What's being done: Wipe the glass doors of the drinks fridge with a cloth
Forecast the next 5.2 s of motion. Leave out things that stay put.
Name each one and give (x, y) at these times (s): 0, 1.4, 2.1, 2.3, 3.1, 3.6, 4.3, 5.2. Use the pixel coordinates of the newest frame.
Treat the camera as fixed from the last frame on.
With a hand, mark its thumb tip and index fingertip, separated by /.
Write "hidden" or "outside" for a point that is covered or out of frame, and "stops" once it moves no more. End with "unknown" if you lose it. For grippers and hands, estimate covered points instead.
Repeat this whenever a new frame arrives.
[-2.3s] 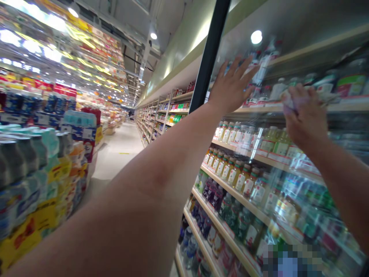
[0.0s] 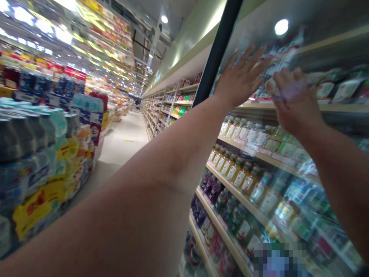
white cloth: (287, 85) (341, 103) hidden hidden outside outside outside outside
left hand: (261, 80)/(272, 60) (259, 84)/(283, 55) (263, 76)/(280, 54) (265, 76)/(275, 56) (267, 78)/(277, 54) (269, 80)/(280, 53) (271, 81)/(286, 51) (273, 80)/(284, 51)
right hand: (270, 95)/(272, 74) (318, 113)/(328, 89) unknown

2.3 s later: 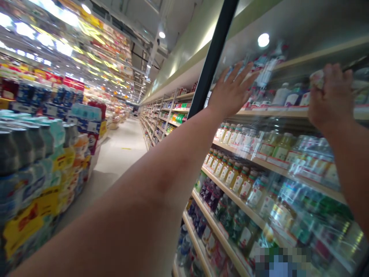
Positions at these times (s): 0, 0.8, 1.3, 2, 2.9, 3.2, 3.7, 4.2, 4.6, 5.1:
white cloth: hidden (340, 124) (350, 104) (354, 145) outside (341, 129) (315, 123) (314, 128) (324, 108) (305, 147)
left hand: (251, 91)/(258, 74) (253, 92)/(260, 72) (254, 94)/(262, 71) (256, 95)/(266, 70) (258, 94)/(265, 71) (259, 93)/(265, 70) (257, 94)/(264, 71) (259, 94)/(266, 71) (253, 94)/(258, 73) (254, 92)/(260, 71)

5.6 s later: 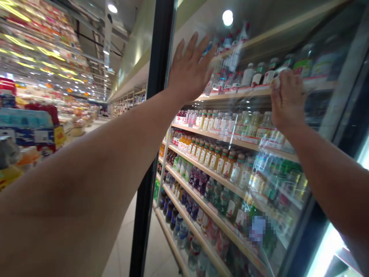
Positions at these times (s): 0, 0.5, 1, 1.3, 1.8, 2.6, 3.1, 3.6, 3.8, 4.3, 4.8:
white cloth: (284, 80) (266, 119) (273, 67) (265, 122) (269, 82) (273, 106) (262, 56) (238, 72) (247, 71) (229, 81) (228, 130)
left hand: (212, 71)/(217, 48) (212, 69)/(217, 46) (213, 69)/(220, 46) (214, 67)/(219, 44) (213, 66)/(221, 43) (215, 65)/(222, 41) (217, 64)/(223, 41) (249, 102)/(269, 76) (244, 102)/(265, 89) (234, 103)/(246, 91) (227, 138)/(244, 128)
right hand: (272, 95)/(281, 74) (255, 130)/(256, 110) (262, 77)/(270, 53) (252, 135)/(252, 115) (257, 96)/(260, 76) (262, 117)/(264, 97) (248, 67)/(255, 42) unknown

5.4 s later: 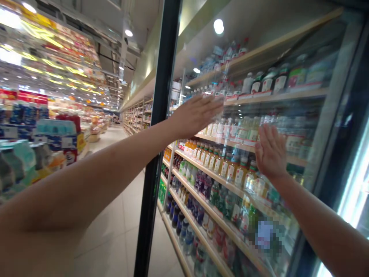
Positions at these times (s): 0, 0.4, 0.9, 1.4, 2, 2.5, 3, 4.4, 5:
white cloth: (210, 106) (212, 123) (213, 134) (209, 122) (202, 102) (202, 108) (212, 123) (214, 100) (215, 114)
left hand: (211, 123)/(224, 111) (211, 134)/(225, 126) (209, 143)/(224, 136) (208, 137)/(219, 128) (208, 119)/(214, 105) (205, 121)/(212, 107) (210, 132)/(219, 119) (213, 114)/(222, 81) (214, 116)/(224, 91)
right hand: (256, 145)/(260, 127) (254, 143)/(257, 126) (265, 144)/(266, 127) (265, 145)/(264, 129) (263, 145)/(262, 131) (264, 146)/(263, 131) (263, 147)/(263, 131) (237, 105)/(231, 90) (220, 118)/(210, 110)

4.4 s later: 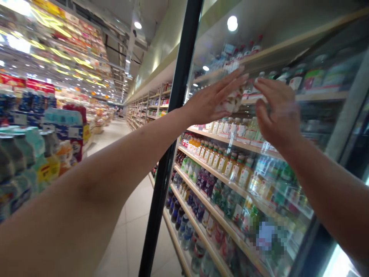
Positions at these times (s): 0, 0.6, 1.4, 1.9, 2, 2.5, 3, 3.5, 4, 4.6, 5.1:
white cloth: (234, 96) (232, 111) (259, 186) (278, 162) (290, 156) (281, 153) (244, 189) (246, 179) (262, 161) (248, 167) (248, 172)
left hand: (230, 111)/(245, 78) (232, 113)/(245, 88) (225, 98)/(232, 80) (225, 99)/(231, 79) (225, 99)/(232, 79) (224, 101)/(229, 81) (222, 100)/(226, 85) (219, 103)/(225, 86) stops
right hand: (259, 103)/(254, 87) (237, 115)/(227, 107) (261, 198)/(252, 189) (271, 171)/(278, 157) (275, 169)/(287, 154) (271, 165)/(284, 150) (247, 201)/(235, 189) (247, 189)/(242, 177) (260, 172)/(263, 158) (254, 173)/(250, 160) (249, 183)/(238, 172)

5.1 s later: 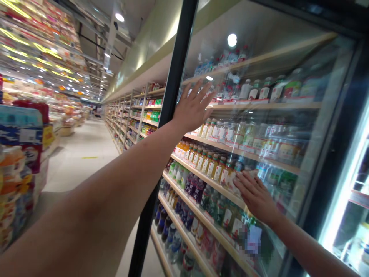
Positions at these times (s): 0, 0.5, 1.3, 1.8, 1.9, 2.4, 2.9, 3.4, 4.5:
white cloth: (241, 181) (234, 186) (226, 187) (232, 182) (241, 166) (263, 127) (269, 136) (275, 145) (234, 184)
left hand: (210, 109)/(217, 92) (211, 110)/(217, 92) (211, 110)/(217, 92) (211, 110)/(218, 92) (212, 110)/(218, 92) (215, 108)/(219, 91) (213, 110)/(219, 90) (214, 108)/(223, 90) (217, 107)/(225, 89)
right hand: (242, 192)/(232, 182) (235, 198)/(227, 188) (229, 199)/(218, 189) (234, 190)/(227, 180) (242, 178)/(239, 166) (256, 142)/(265, 123) unknown

